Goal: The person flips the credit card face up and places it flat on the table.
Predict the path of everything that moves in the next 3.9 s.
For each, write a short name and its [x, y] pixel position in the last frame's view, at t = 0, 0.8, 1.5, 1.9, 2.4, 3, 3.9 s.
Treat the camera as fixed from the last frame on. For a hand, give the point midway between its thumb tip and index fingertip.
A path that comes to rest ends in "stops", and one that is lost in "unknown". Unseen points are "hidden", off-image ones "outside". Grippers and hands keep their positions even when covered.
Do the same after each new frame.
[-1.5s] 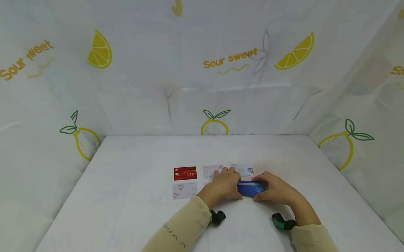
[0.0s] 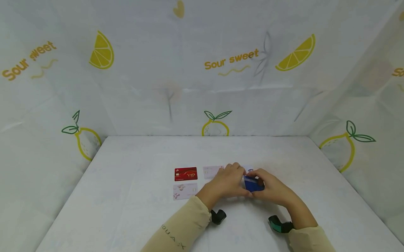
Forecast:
blue VIP credit card: [253, 183] [251, 180] [252, 182] [250, 187] [250, 190] stops
left hand: [253, 188] [253, 188] [248, 187] [246, 189] [247, 191] stops
right hand: [253, 186] [257, 178] [262, 182] [261, 188] [261, 192] stops

